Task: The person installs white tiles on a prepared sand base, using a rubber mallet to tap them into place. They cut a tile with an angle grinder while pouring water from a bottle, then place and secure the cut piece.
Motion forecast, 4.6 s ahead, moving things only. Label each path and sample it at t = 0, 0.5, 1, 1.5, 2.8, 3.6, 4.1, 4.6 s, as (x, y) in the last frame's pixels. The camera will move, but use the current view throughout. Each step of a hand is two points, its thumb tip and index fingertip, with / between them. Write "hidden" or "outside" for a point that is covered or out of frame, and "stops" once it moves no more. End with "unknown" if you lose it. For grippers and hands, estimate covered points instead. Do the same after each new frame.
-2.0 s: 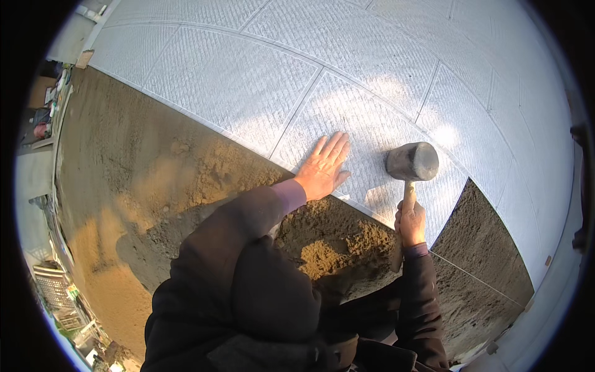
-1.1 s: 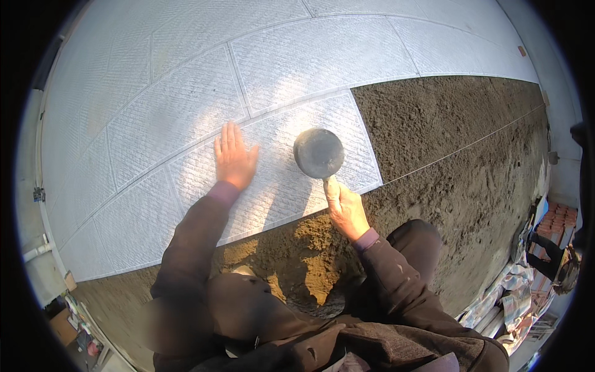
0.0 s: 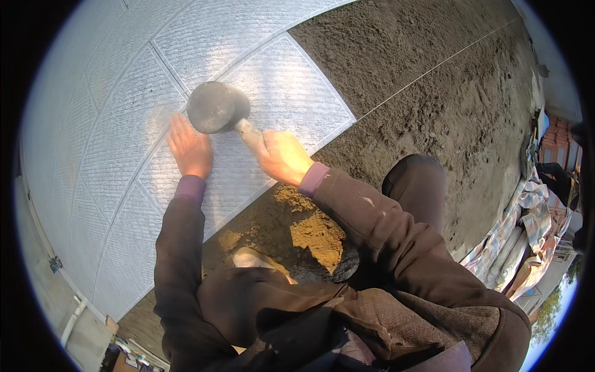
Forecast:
rubber mallet with wooden handle: (226, 115) (245, 133) (257, 124) (242, 150) (246, 155) (245, 148) (244, 148) (227, 146)
left hand: (203, 129)/(182, 113) (207, 127)/(185, 113) (220, 188)/(193, 180) (221, 187)/(194, 179) (193, 93)/(195, 88) (144, 184)/(143, 185) (142, 191)/(142, 186) (150, 188)/(150, 188)
right hand: (262, 149)/(249, 128) (266, 153)/(271, 152) (272, 138)/(293, 155) (253, 171)/(275, 173) (253, 176)/(272, 186) (258, 166)/(279, 180) (256, 168)/(277, 180) (248, 158)/(276, 156)

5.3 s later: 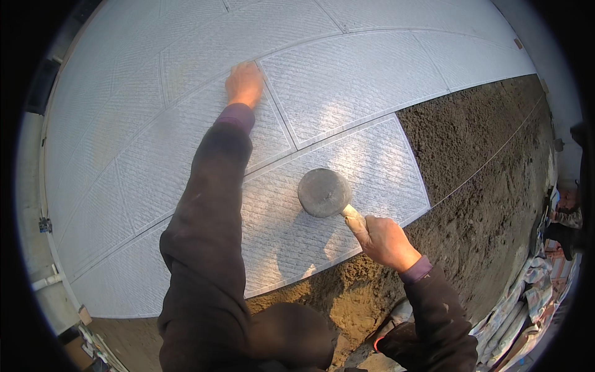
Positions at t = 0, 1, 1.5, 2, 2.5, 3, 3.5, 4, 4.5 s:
rubber mallet with wooden handle: (331, 199) (333, 197) (347, 179) (343, 180) (364, 192) (487, 221) (542, 231) (493, 171) (487, 167)
left hand: (260, 72)/(254, 68) (265, 113)/(264, 111) (238, 292)/(237, 291) (236, 296)/(237, 295) (234, 297)/(235, 294) (297, 231)/(304, 202) (331, 164)/(322, 133) (322, 169)/(317, 136) (319, 170)/(314, 138)
right hand: (349, 223)/(368, 235) (350, 221)/(370, 237) (369, 198)/(390, 207) (365, 198)/(382, 204) (378, 213)/(390, 229) (474, 235)/(473, 248) (538, 212)/(535, 225) (491, 151)/(488, 164) (483, 146)/(481, 159)

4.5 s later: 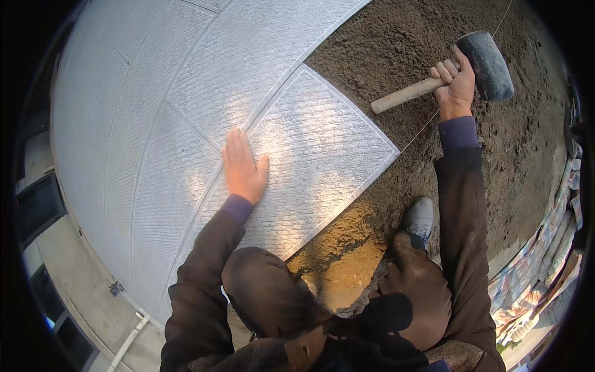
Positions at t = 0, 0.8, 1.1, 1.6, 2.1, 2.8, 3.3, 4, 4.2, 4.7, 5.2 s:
rubber mallet with wooden handle: (470, 74) (298, 159) (300, 163) (316, 148) (292, 176) (251, 168) (334, 189) (381, 240) (362, 226) (352, 236) (325, 212)
left hand: (264, 157)/(242, 133) (260, 153)/(238, 133) (259, 153)/(238, 134) (263, 147)/(237, 129) (222, 189)/(199, 188) (221, 187)/(197, 187) (282, 269)/(296, 276) (279, 248)/(303, 246) (278, 247)/(303, 244) (278, 246)/(304, 243) (253, 279)/(247, 275)
right hand: (453, 46)/(457, 64) (304, 179)/(313, 170) (300, 181)/(314, 175) (336, 172)/(349, 179) (319, 189)/(341, 185) (281, 177)/(301, 171) (356, 203)/(368, 196) (404, 225)/(399, 211) (389, 208)/(389, 202) (373, 224)/(369, 215) (350, 224)/(362, 208)

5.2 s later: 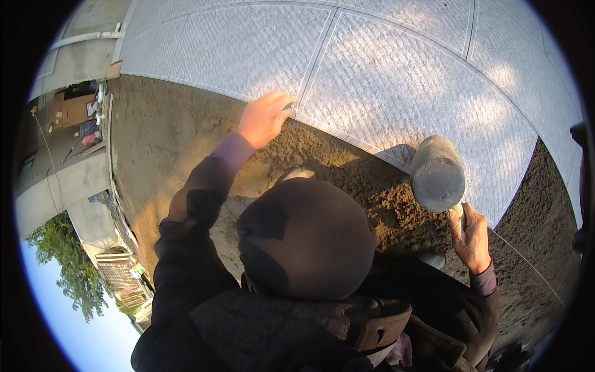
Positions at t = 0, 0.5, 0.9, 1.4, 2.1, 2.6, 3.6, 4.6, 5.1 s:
rubber mallet with wooden handle: (441, 181) (449, 180) (522, 211) (548, 273) (540, 263) (553, 214) (417, 111) (440, 82) (418, 140)
left hand: (290, 111)/(292, 102) (287, 115)/(292, 110) (287, 116)/(292, 111) (384, 117)/(411, 68) (389, 121)/(409, 65) (386, 129)/(397, 67) (358, 126)/(373, 72) (379, 54)/(383, 24) (376, 46)/(380, 20)
right hand: (448, 214)/(458, 218) (451, 210)/(452, 216) (490, 243)/(491, 244) (558, 258)/(549, 268) (550, 249)/(540, 258) (539, 211)/(535, 209) (414, 136)/(423, 139) (441, 112)/(436, 132) (420, 165)/(413, 176)

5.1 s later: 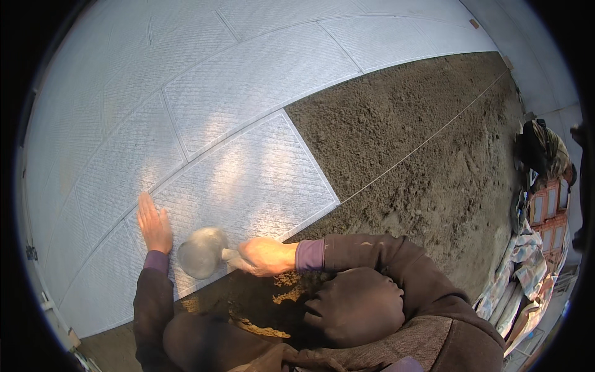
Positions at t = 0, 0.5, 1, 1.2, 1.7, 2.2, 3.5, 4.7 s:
rubber mallet with wooden handle: (209, 254) (184, 143) (198, 131) (198, 131) (198, 131) (198, 131) hidden hidden
left hand: (161, 211)/(147, 194) (163, 212)/(147, 194) (171, 225)/(152, 206) (190, 360)/(177, 325) outside outside outside unknown
right hand: (229, 261)/(247, 261) (201, 166)/(207, 162) (256, 245)/(236, 211) (302, 328)/(293, 308) outside (374, 350)/(391, 323) outside unknown

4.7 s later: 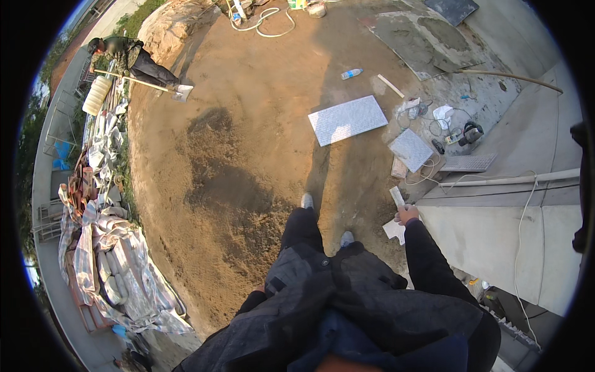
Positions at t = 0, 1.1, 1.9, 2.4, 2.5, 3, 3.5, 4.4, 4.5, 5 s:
clear plastic water bottle: (351, 73) (351, 73) (345, 63) outside outside outside outside (303, 2) (300, 2) (306, 7)
blue bottle cap: (361, 71) (361, 71) (351, 61) outside outside outside outside (318, 20) stops
metal kettle: (316, 8) (316, 8) (316, 8) (316, 8) (316, 8) (316, 8) (316, 8) (316, 8) (316, 8) outside
left hand: (271, 284)/(267, 287) (278, 62)/(279, 69) (322, 56)/(320, 60) (321, 7)/(319, 1) (322, 2)/outside outside outside (309, 5)/(301, 5) (308, 6)/(301, 6) (311, 11)/(304, 11)
right hand: (398, 205)/(397, 210) (359, 88)/(363, 96) (339, 66)/(347, 67) outside outside outside outside (320, 6)/(318, 2) (320, 7)/(320, 5) outside

